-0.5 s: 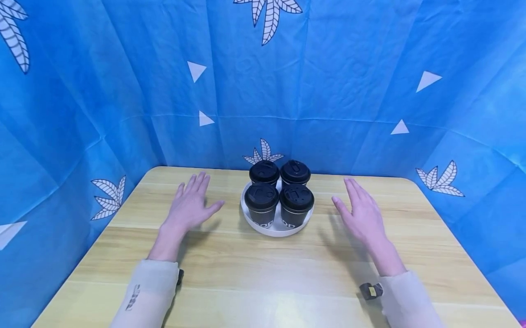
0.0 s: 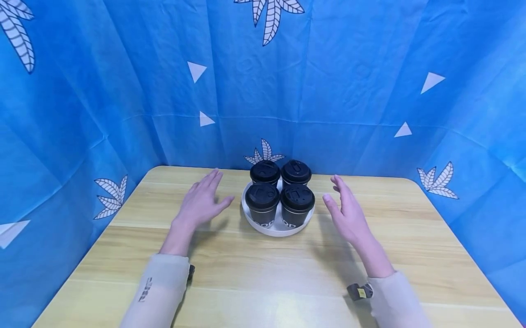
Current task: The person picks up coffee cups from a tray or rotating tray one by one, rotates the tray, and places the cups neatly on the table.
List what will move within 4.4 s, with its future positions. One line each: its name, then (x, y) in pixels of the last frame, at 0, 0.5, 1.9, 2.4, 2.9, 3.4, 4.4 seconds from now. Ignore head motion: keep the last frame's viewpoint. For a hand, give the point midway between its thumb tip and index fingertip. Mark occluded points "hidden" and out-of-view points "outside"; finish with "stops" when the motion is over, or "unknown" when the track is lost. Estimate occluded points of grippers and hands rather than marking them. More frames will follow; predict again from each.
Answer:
left hand: (223, 184) (234, 184) (241, 204) stops
right hand: (328, 184) (317, 189) (298, 205) (295, 207) (295, 208) (296, 207) (299, 205)

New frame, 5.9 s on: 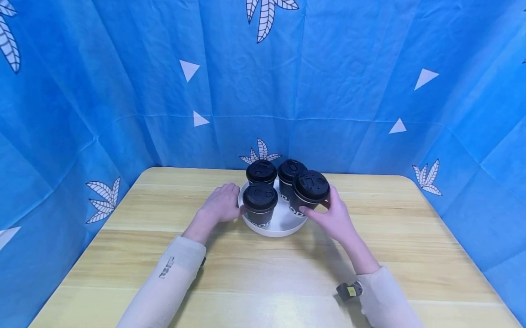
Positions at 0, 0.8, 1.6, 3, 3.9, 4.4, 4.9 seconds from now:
black lidded coffee cup: (309, 192) (316, 189) (322, 188) (332, 186) (342, 185) (347, 185) (353, 187)
right hand: (306, 196) (314, 192) (321, 191) (331, 187) (340, 186) (346, 187) (352, 188)

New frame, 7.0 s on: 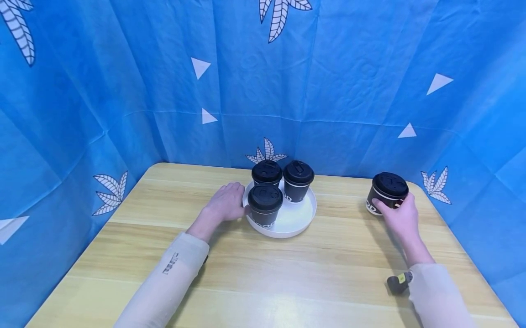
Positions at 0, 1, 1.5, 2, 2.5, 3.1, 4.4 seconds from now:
right hand: (387, 194) (391, 197) (391, 196) (402, 189) (401, 175) (381, 167) (329, 181)

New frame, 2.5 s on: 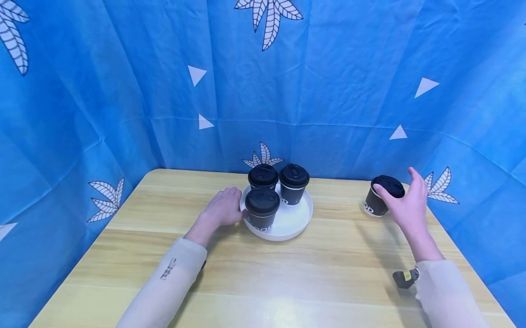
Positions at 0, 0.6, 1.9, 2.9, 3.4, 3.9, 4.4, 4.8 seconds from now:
left hand: (240, 207) (240, 207) (239, 207) (240, 209) (240, 206) (236, 196) stops
right hand: (393, 175) (373, 168) (323, 183) (309, 198) (308, 202) (307, 205) (306, 208) (307, 210)

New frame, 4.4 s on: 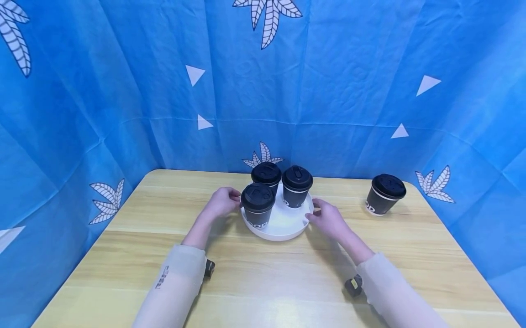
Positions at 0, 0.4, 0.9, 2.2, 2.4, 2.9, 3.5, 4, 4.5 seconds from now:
black lidded coffee cup: (297, 186) (297, 188) (298, 189) (299, 193) stops
black lidded coffee cup: (258, 205) (256, 203) (255, 202) (252, 197) (252, 196) (252, 196) stops
black lidded coffee cup: (267, 177) (269, 177) (270, 177) (273, 180) (274, 180) stops
left hand: (236, 200) (237, 199) (237, 197) (235, 209) (238, 210) (238, 208) (238, 206) (243, 209) (243, 205)
right hand: (307, 208) (308, 209) (312, 199) (309, 206) (309, 207) (311, 205) (309, 206) (310, 207) (316, 203)

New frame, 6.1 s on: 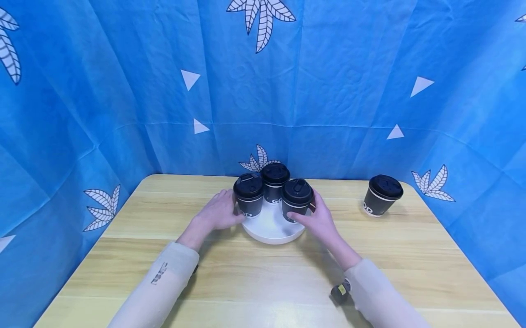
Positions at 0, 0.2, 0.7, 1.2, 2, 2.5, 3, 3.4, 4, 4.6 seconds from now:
black lidded coffee cup: (297, 200) (297, 200) (297, 199) (298, 200) (301, 198) (305, 195) (311, 191) (320, 190) (329, 191) (338, 192)
right hand: (294, 201) (294, 202) (295, 202) (295, 202) (298, 200) (303, 196) (309, 193) (318, 192) (326, 192) (335, 192)

